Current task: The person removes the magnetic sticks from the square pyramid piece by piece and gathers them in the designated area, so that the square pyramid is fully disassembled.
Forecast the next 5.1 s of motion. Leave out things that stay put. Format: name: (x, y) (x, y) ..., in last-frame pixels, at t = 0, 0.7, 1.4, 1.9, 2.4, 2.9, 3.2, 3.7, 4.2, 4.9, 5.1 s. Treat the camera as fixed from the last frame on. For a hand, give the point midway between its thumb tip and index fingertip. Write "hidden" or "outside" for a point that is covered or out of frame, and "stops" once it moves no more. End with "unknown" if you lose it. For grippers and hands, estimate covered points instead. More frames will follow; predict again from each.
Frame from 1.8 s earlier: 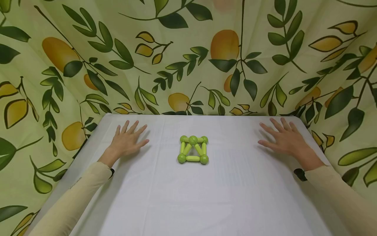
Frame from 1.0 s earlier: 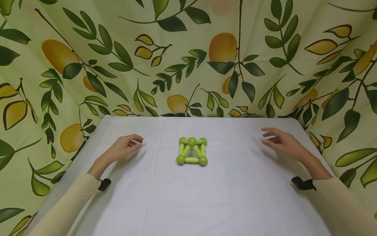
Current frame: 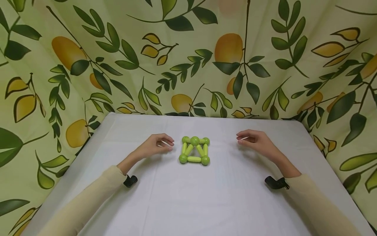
left hand: (173, 146) (186, 153) (189, 154) (191, 152) (191, 148) stops
right hand: (241, 140) (216, 139) (198, 142) (197, 140) (196, 137) stops

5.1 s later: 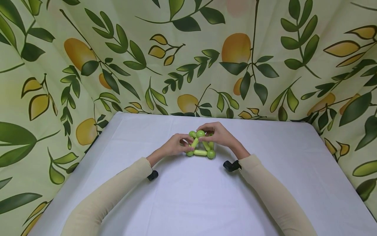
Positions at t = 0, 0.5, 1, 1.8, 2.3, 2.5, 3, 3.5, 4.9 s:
green magnetic ball: (200, 134) (201, 133) (207, 123) (231, 133) (242, 136) (244, 135) (243, 131) (235, 123) (234, 124)
right hand: (200, 136) (200, 135) (206, 125) (232, 134) (244, 137) (246, 136) (246, 131) (239, 123) (244, 121)

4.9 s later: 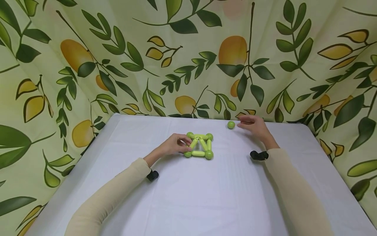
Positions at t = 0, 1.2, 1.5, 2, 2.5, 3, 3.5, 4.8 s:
right hand: (241, 122) (225, 133) (217, 135) (211, 137) (206, 138) (206, 139) (206, 139) (209, 133)

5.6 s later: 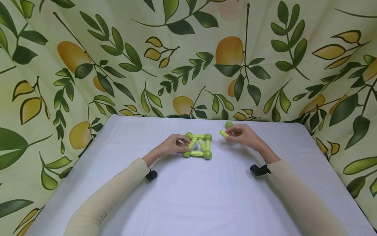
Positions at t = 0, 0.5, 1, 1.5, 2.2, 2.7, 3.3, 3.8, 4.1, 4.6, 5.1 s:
light green magnetic stick: (225, 134) (244, 140) (254, 142) (256, 138) stops
right hand: (228, 137) (247, 143) (257, 144) (259, 141) (261, 140) (258, 135) (240, 139) (218, 143) (209, 144) (204, 147) (203, 148)

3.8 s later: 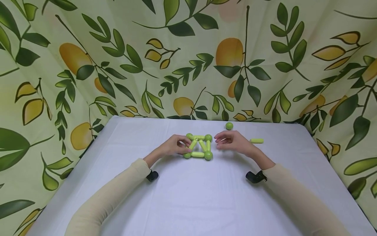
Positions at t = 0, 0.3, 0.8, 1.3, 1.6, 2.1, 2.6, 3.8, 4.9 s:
light green magnetic stick: (203, 146) (203, 146) (203, 146) (203, 146) (203, 146) (204, 147) (205, 146) (247, 143) (260, 148)
right hand: (219, 144) (210, 145) (204, 147) (204, 148) (204, 149) (205, 149) (206, 148) (250, 146) (266, 150)

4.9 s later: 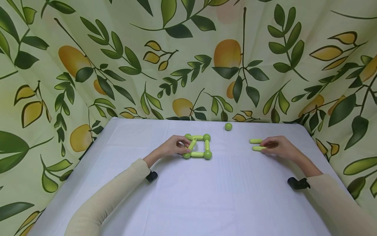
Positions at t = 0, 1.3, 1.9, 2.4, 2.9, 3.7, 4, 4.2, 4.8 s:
right hand: (265, 150) (258, 143) (231, 141) (209, 143) (199, 143) (196, 145) (197, 146) stops

